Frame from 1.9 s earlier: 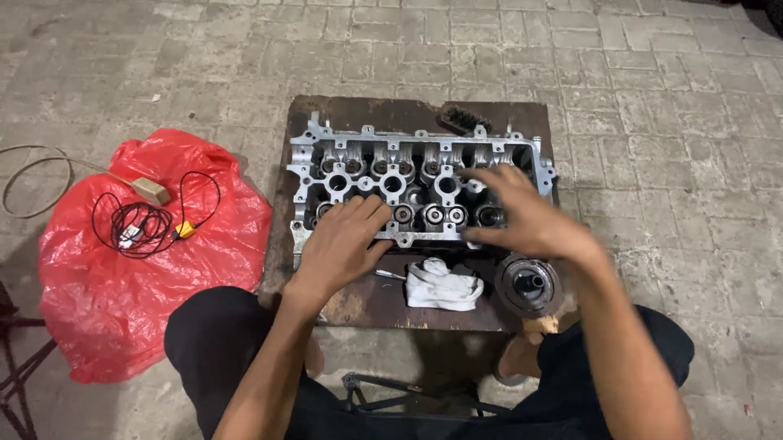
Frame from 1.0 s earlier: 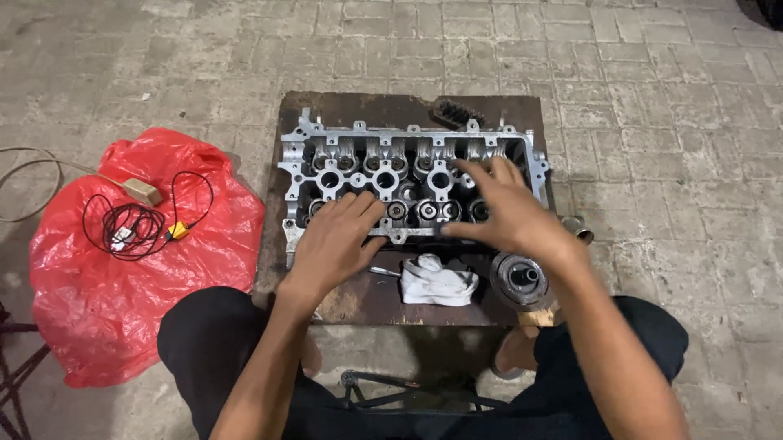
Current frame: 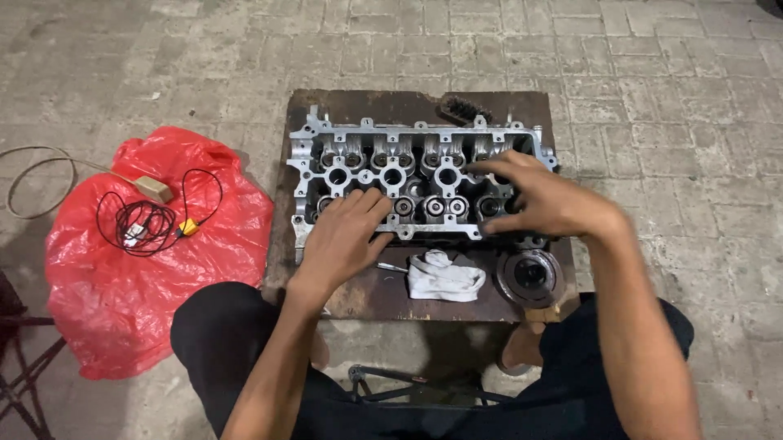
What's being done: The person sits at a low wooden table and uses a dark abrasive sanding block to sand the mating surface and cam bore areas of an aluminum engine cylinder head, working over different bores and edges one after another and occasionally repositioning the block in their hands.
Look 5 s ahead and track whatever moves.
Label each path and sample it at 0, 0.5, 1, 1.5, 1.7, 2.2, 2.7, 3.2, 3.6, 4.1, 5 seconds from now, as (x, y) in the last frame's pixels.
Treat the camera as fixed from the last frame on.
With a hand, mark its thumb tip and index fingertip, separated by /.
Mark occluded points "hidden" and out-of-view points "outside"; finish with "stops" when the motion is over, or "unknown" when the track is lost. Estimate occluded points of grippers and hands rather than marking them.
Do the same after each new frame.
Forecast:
small dark abrasive sanding pad: (483, 229) (459, 222) (485, 220) (461, 225) (471, 226) (473, 225) (449, 224) (467, 224) (479, 223) (495, 224) (448, 227)
right hand: (485, 229)/(477, 167) (461, 229)/(467, 161) (486, 225)/(514, 137) (461, 229)/(498, 149) (473, 227)/(502, 152) (476, 228)/(504, 153) (450, 226)/(480, 140) (469, 227)/(491, 142) (481, 224)/(509, 143) (499, 226)/(529, 143) (451, 227)/(481, 136)

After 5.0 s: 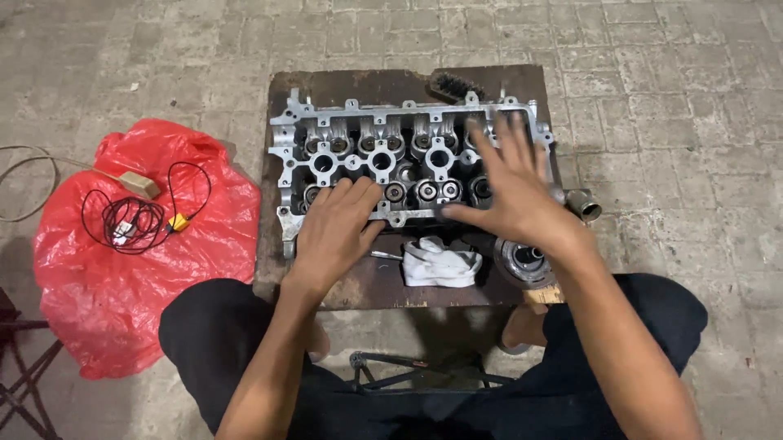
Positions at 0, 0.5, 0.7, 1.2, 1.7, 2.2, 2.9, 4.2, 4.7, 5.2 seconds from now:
small dark abrasive sanding pad: (442, 213) (438, 214) (474, 210) (460, 217) (475, 214) (485, 198) (486, 196) (466, 228) (471, 223) (478, 216)
left hand: (376, 221)/(375, 192) (376, 221)/(376, 195) (376, 222)/(373, 194) (380, 225)/(377, 204) (379, 223)/(374, 203) (377, 221)/(372, 202) (376, 221)/(369, 204) stops
right hand: (445, 212)/(472, 116) (441, 216)/(466, 123) (477, 212)/(507, 117) (465, 221)/(481, 130) (480, 217)/(482, 162) (485, 197)/(482, 193) (502, 218)/(483, 191) (469, 231)/(464, 230) (472, 228)/(468, 229) (477, 214)/(475, 214)

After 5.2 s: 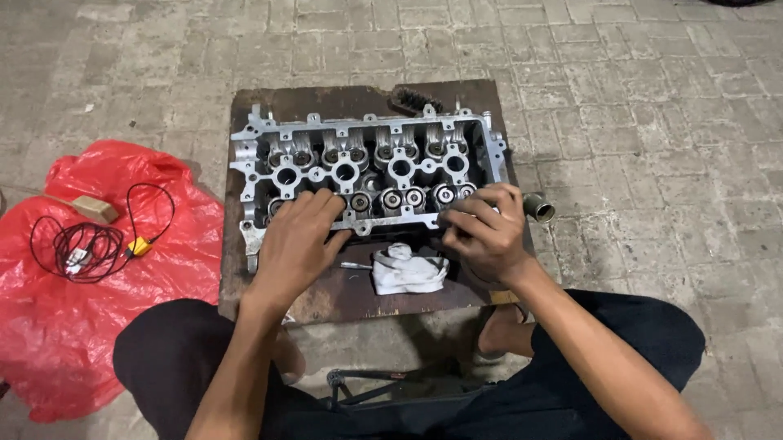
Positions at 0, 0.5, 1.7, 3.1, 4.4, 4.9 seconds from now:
right hand: (444, 217)/(443, 216) (434, 237)/(436, 231) (443, 233)/(438, 234) (439, 240)/(438, 235) (447, 221)/(451, 215) (439, 234)/(444, 225)

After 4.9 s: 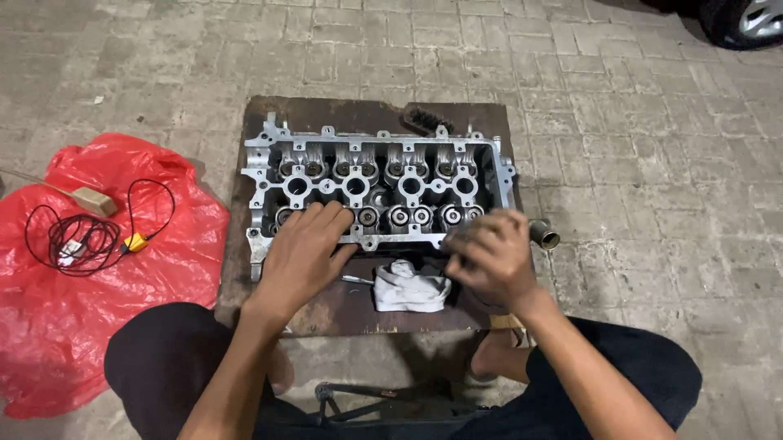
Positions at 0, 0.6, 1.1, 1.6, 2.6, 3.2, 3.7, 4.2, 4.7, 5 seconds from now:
small dark abrasive sanding pad: (449, 242) (447, 244) (441, 253) (457, 235) (449, 242) (449, 242) (459, 235) (455, 240) (467, 226) (508, 206)
right hand: (443, 252)/(448, 244) (441, 256)/(448, 245) (437, 260)/(439, 256) (447, 243)/(454, 233) (441, 265)/(447, 248) (439, 253)/(444, 242) (450, 249)/(455, 233) (449, 251)/(456, 246) (483, 222)/(477, 217) (523, 210)/(512, 191)

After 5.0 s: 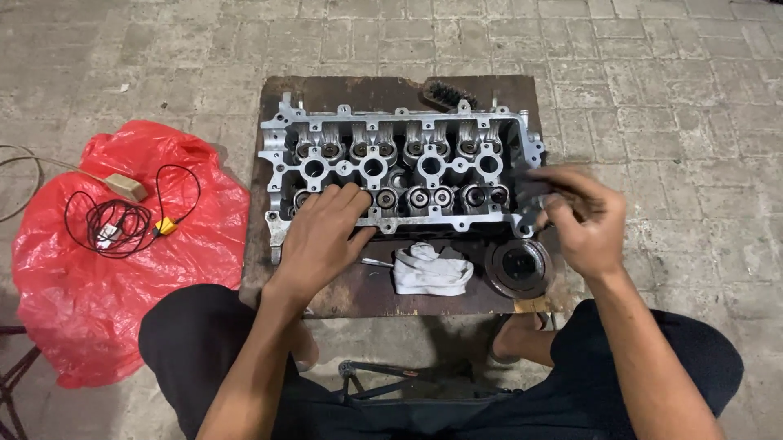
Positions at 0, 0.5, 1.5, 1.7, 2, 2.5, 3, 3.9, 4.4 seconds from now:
small dark abrasive sanding pad: (529, 189) (482, 219) (473, 218) (449, 218) (436, 221) (439, 219) (474, 216) (528, 173) (522, 181)
right hand: (544, 194)/(533, 174) (492, 222)/(489, 213) (480, 217)/(481, 209) (459, 217)/(464, 205) (445, 221)/(450, 208) (446, 215)/(450, 196) (480, 213)/(490, 189) (538, 166)/(529, 155) (543, 179)/(537, 191)

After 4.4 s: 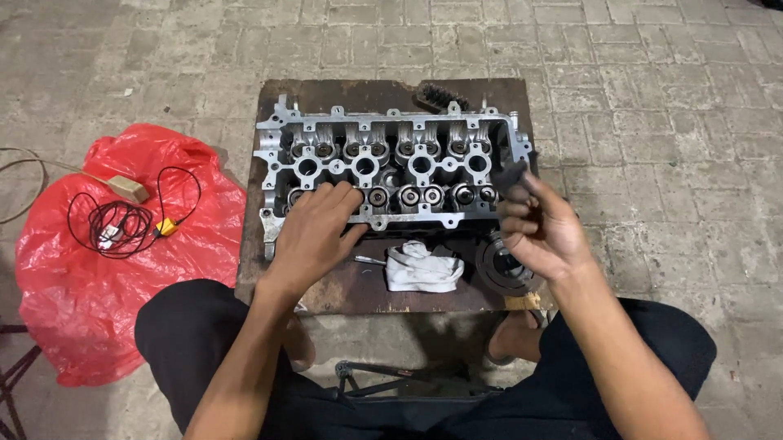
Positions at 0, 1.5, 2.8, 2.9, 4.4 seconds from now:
small dark abrasive sanding pad: (511, 177) (464, 219) (461, 221) (460, 224) (471, 219)
right hand: (531, 175)/(526, 187) (463, 222)/(466, 216) (468, 222)/(463, 218) (465, 224)/(462, 219) (472, 225)/(475, 221)

